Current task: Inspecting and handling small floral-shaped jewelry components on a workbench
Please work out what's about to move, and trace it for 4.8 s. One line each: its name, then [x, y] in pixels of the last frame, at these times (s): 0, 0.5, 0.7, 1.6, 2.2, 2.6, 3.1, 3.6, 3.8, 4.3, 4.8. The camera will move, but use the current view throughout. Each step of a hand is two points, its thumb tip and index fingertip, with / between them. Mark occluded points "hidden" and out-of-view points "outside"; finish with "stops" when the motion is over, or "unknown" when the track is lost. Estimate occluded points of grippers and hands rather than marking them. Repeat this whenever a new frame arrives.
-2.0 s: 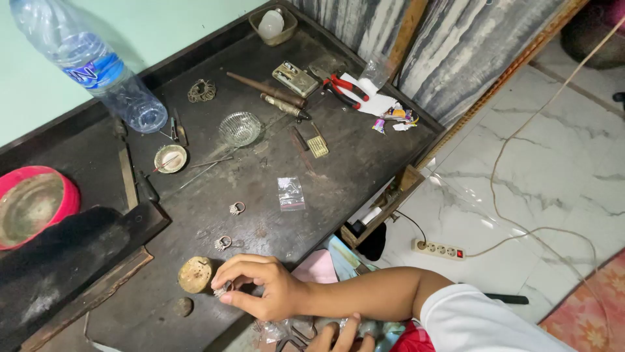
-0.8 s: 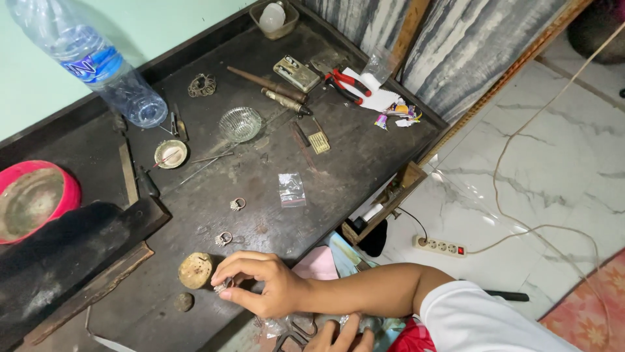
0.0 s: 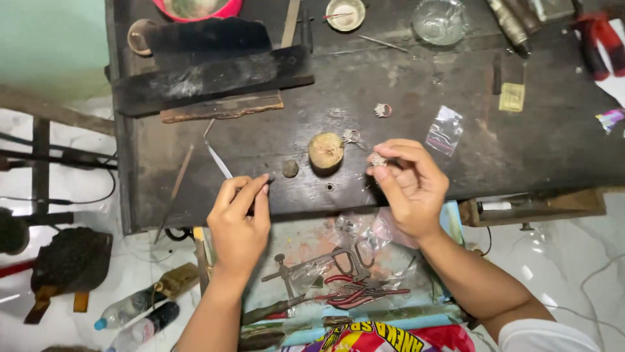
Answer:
silver floral ring: [377, 160] [382, 153] [388, 144] [387, 140] [389, 140] [386, 145] [385, 150] [386, 154] [383, 157] [371, 171] [354, 194]
left hand: [264, 187]/[268, 179] [273, 186]/[286, 176] [273, 188]/[289, 174] [344, 189]/[352, 178] [341, 190]/[349, 180] [338, 189]/[348, 181] [340, 189]/[347, 182] [342, 190]/[347, 181] [341, 190]/[348, 182] [330, 203]/[342, 195] [323, 213]/[335, 204]
right hand: [378, 165]/[382, 150] [381, 159]/[390, 143] [387, 149]/[394, 133] [386, 145]/[393, 130] [387, 144]/[394, 130] [387, 150]/[392, 134] [385, 157]/[391, 139] [388, 162]/[395, 145] [385, 164]/[394, 146] [374, 181]/[384, 158] [355, 202]/[366, 186]

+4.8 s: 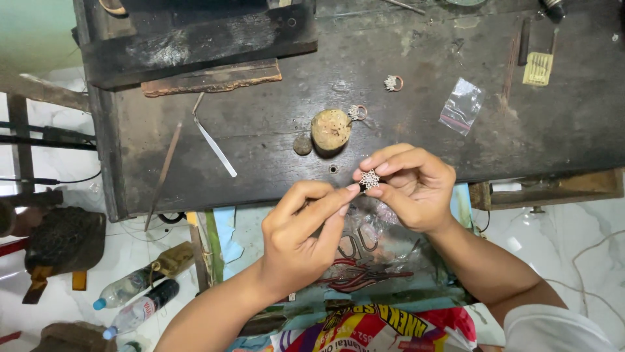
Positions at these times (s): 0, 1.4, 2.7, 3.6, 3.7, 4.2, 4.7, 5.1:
silver floral ring: [369, 180] [366, 188] [362, 190] [367, 194] [366, 196] [362, 197] [359, 201] [356, 201]
left hand: [342, 201]/[357, 192] [337, 198]/[358, 191] [332, 196]/[358, 195] [340, 200]/[355, 196] [336, 198]/[355, 197] [336, 200]/[354, 199] [333, 200]/[349, 203] [330, 200]/[344, 207]
right hand: [370, 188]/[382, 171] [366, 198]/[372, 183] [361, 197]/[371, 189] [369, 200]/[376, 186] [369, 202]/[376, 185] [363, 202]/[369, 191] [359, 204]/[364, 195] [356, 206]/[360, 196]

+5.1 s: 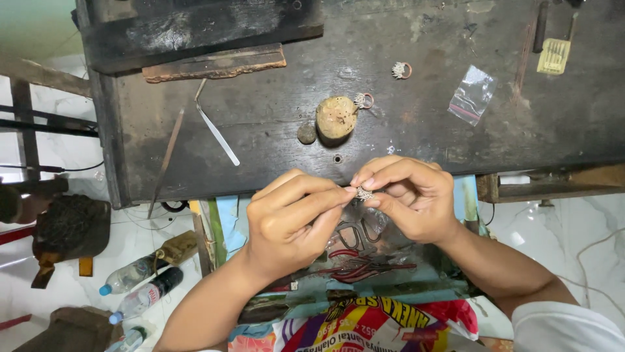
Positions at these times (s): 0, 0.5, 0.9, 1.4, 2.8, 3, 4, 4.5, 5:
silver floral ring: [363, 193] [358, 194] [368, 182] [412, 122] stops
left hand: [338, 190]/[352, 197] [337, 195]/[344, 197] [320, 187]/[327, 186] [300, 147]/[309, 141] [357, 162]/[367, 147] stops
right hand: [363, 197]/[367, 188] [357, 198]/[361, 188] [368, 186]/[374, 175] [411, 126]/[425, 113] stops

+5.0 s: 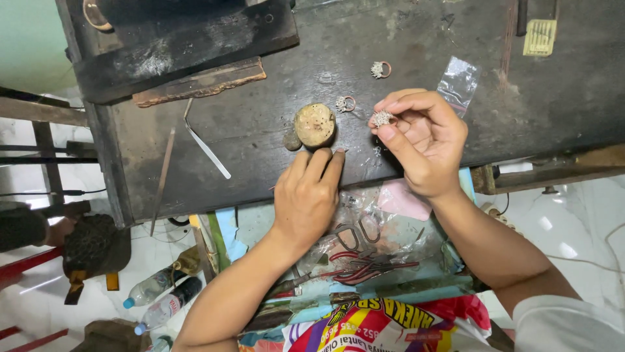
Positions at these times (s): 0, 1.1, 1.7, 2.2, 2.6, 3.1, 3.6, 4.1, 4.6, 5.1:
silver floral ring: [382, 119] [380, 122] [381, 128] [348, 173] [343, 184] [344, 188] stops
left hand: [335, 163]/[344, 152] [337, 165]/[343, 153] [332, 165]/[342, 157] [304, 207]/[312, 191] [308, 210]/[317, 193] [311, 212]/[317, 191] [310, 210]/[318, 190] [311, 208]/[317, 192] [314, 210]/[318, 192] [312, 212]/[321, 196]
right hand: [382, 124]/[394, 110] [382, 127]/[391, 110] [385, 135]/[388, 116] [356, 186]/[362, 169] [350, 198]/[358, 177] [347, 201]/[356, 183] [346, 200]/[357, 185] [346, 199]/[356, 186] [343, 192]/[350, 183] [345, 191]/[351, 190]

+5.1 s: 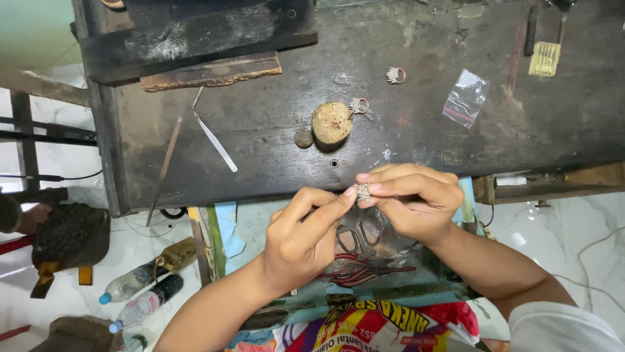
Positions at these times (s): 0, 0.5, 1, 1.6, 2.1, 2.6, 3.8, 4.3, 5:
silver floral ring: [362, 192] [363, 193] [366, 194] [363, 198] [361, 199] [362, 197] [361, 202] [361, 202] [356, 203]
left hand: [336, 212]/[351, 195] [336, 197]/[360, 197] [330, 198]/[356, 194] [333, 200]/[352, 198] [332, 203]/[352, 198] [332, 201]/[351, 198] [334, 200]/[344, 205] [335, 198]/[344, 205] [337, 206]/[339, 208]
right hand: [366, 193]/[375, 191] [359, 194]/[371, 193] [362, 207]/[375, 195] [365, 207]/[371, 189] [363, 203]/[369, 191] [365, 203]/[371, 191] [361, 207]/[370, 194] [360, 207]/[367, 195] [356, 208]/[363, 197]

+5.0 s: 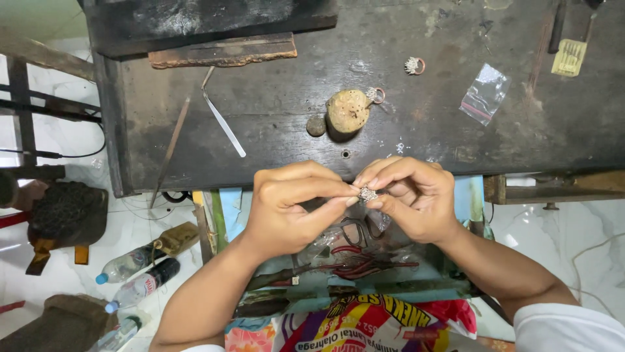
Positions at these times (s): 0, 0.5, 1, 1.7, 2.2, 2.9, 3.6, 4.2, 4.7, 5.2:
silver floral ring: [367, 195] [371, 189] [371, 184] [390, 154] [415, 132] [435, 110] [432, 111] [431, 115] [425, 116] [423, 117]
left hand: [350, 196]/[353, 198] [351, 194]/[357, 195] [341, 177]/[351, 170] [293, 145]/[306, 139] [298, 143]/[313, 137] [365, 160]/[378, 149] [368, 156]/[375, 145] [358, 159]/[369, 150] [359, 159]/[368, 148] [360, 159]/[368, 144]
right hand: [367, 201]/[375, 189] [371, 195]/[377, 174] [367, 197]/[376, 175] [379, 165]/[397, 143] [409, 137]/[425, 122] [439, 115]/[443, 99] [435, 116]/[439, 101] [430, 121]/[438, 103] [422, 125]/[433, 104] [419, 126]/[430, 106]

